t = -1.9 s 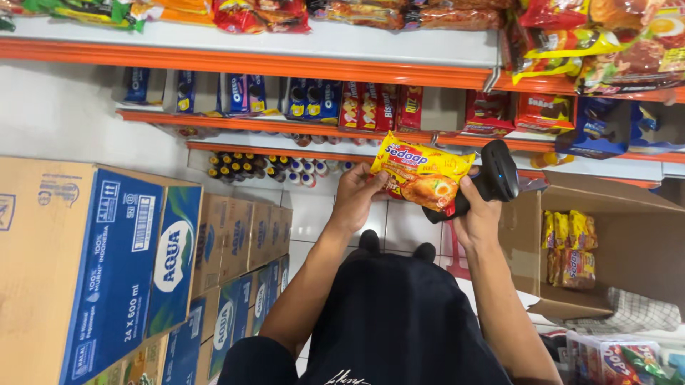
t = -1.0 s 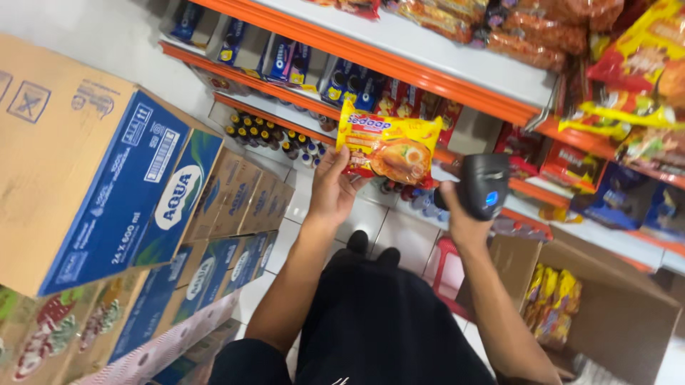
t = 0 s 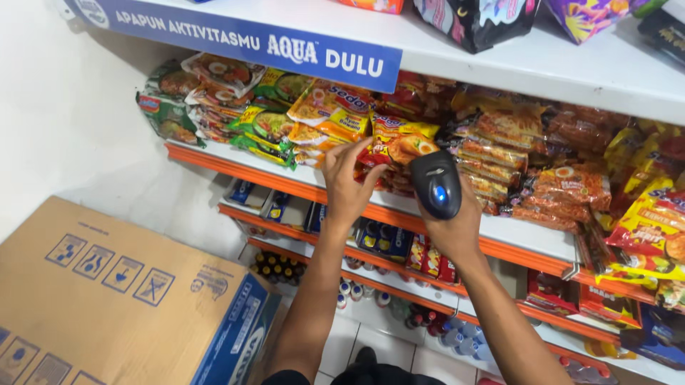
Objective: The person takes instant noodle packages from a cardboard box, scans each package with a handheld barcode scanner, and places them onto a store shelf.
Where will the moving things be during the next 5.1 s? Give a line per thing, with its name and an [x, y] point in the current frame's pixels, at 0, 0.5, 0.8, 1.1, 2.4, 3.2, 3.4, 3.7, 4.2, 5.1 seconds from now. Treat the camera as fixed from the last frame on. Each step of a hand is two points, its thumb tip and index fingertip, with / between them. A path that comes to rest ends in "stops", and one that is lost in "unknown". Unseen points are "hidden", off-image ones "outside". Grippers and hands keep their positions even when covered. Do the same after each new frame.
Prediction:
black handheld barcode scanner: [436, 184] [408, 190] [415, 216] [500, 320] outside outside outside outside outside outside
left hand: [387, 168]/[370, 139] [390, 160]/[384, 143] [389, 182]/[386, 170] [476, 289]/[479, 283] outside outside outside outside outside outside
right hand: [417, 194]/[429, 176] [412, 205]/[421, 165] [420, 233]/[429, 197] [497, 321]/[512, 300] outside outside outside outside outside outside

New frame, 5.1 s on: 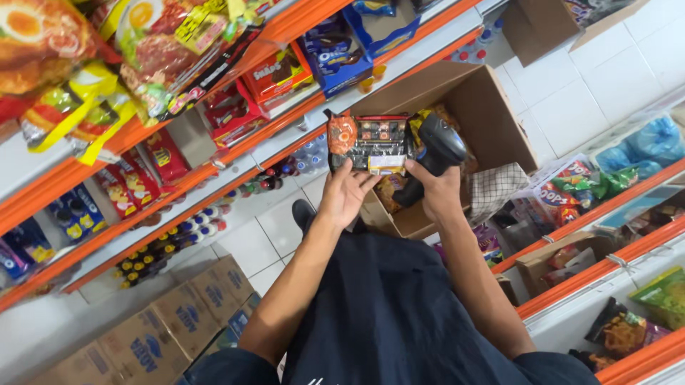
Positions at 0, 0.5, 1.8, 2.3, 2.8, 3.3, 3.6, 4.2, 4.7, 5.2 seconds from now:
black handheld barcode scanner: [440, 144] [435, 142] [435, 167] [453, 132] [371, 119] [209, 190] [31, 228] outside outside outside
black and orange noodle packet: [368, 142] [367, 135] [354, 118] [369, 153] [305, 166] [142, 181] [32, 132] outside outside outside
left hand: [349, 161]/[357, 149] [367, 155]/[368, 145] [360, 144]/[347, 128] [336, 163]/[324, 140] [253, 185]/[266, 179] [54, 244]/[71, 237] outside outside outside outside
right hand: [407, 165]/[427, 140] [402, 169]/[422, 142] [408, 188]/[409, 175] [411, 165]/[428, 127] [343, 164]/[352, 114] [194, 199]/[187, 177] [28, 218]/outside outside outside outside

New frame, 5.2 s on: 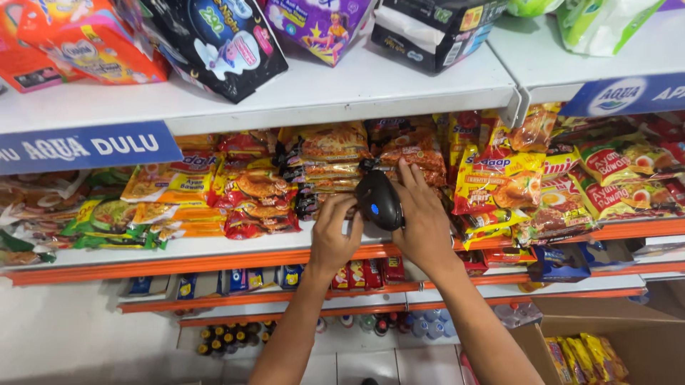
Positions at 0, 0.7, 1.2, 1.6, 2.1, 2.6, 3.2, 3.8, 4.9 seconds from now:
black handheld barcode scanner: [379, 200] [528, 334] [633, 363] [526, 342] [523, 349] [558, 327] [670, 364] [672, 350] outside
black and orange noodle packet: [408, 149] [426, 165] stops
yellow cheese buldak noodle packet: [542, 372] [542, 372] [542, 372] [542, 372] [542, 368] [561, 340] [615, 345] [623, 331] [632, 320]
left hand: [357, 215]/[354, 199] [507, 328]/[509, 319] [530, 355]/[545, 351] [547, 353]/[559, 352] [551, 351]/[562, 350] [572, 359]/[572, 325] [575, 333]/[575, 334] [601, 344]/[575, 302] [595, 333]/[592, 326]
right hand: [400, 221]/[390, 179] [522, 345]/[533, 337] [613, 364]/[614, 363] [535, 358]/[535, 352] [527, 357]/[524, 356] [567, 344]/[571, 335] [650, 370]/[649, 361] [646, 363]/[651, 351] [646, 363]/[665, 345]

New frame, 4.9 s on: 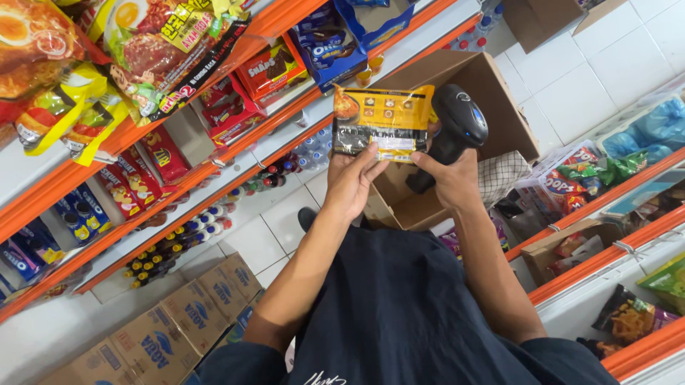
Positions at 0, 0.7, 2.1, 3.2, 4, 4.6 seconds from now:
black handheld barcode scanner: [458, 120] [469, 118] [458, 124] [309, 122] [61, 226] outside
yellow cheese buldak noodle packet: [382, 123] [381, 113] [383, 125] [234, 160] outside outside
left hand: [371, 147]/[375, 137] [372, 139]/[375, 128] [385, 163]/[375, 145] [192, 210]/[198, 192] outside outside
right hand: [412, 160]/[431, 129] [419, 148]/[441, 121] [433, 155]/[436, 121] [290, 170]/[290, 143] [37, 250]/[14, 204] outside

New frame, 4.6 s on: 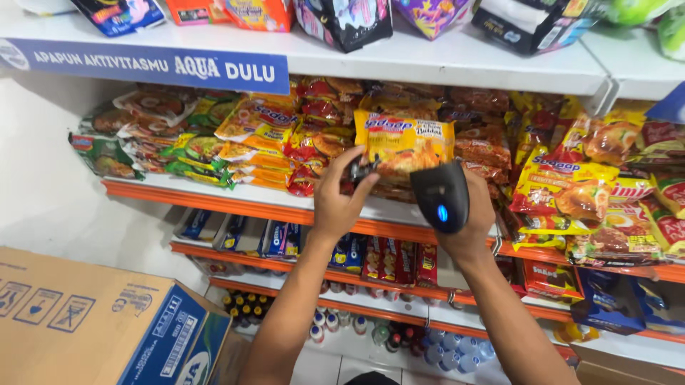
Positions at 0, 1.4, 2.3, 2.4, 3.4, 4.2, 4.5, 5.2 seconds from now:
black handheld barcode scanner: [440, 196] [480, 264] outside outside outside outside outside [595, 381]
yellow cheese buldak noodle packet: [404, 145] [410, 127] hidden hidden hidden hidden hidden hidden
yellow cheese buldak noodle packet: hidden hidden outside outside outside outside outside [521, 332]
left hand: [376, 177]/[359, 150] [450, 256]/[448, 243] outside outside outside outside outside [511, 355]/[506, 341]
right hand: [431, 194]/[446, 177] [468, 275]/[487, 257] outside outside outside outside outside [548, 379]/[566, 363]

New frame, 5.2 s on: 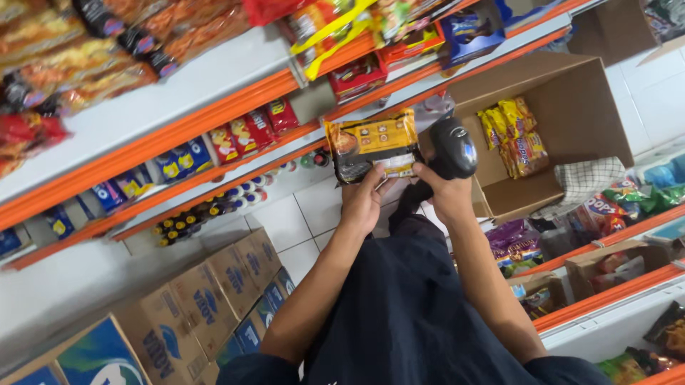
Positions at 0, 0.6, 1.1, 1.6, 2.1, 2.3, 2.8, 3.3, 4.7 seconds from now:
black handheld barcode scanner: [452, 150] [407, 151] [397, 150] [385, 157] [360, 197] [372, 176] [389, 151] [368, 147] [131, 105]
yellow cheese buldak noodle packet: [374, 148] [330, 156] [316, 155] [296, 152] [274, 153] [286, 160] [315, 180] [292, 185] [49, 113]
left hand: [379, 169]/[374, 154] [337, 170]/[339, 155] [327, 173]/[330, 158] [311, 170]/[311, 157] [295, 172]/[292, 156] [312, 175]/[290, 160] [278, 188]/[249, 174] [251, 199]/[266, 191] [65, 144]/[17, 139]
right hand: [413, 172]/[425, 147] [369, 186]/[383, 153] [365, 178]/[384, 143] [364, 177]/[367, 162] [348, 224]/[353, 223] [350, 204]/[348, 185] [357, 182]/[372, 153] [341, 176]/[348, 142] [127, 149]/[123, 127]

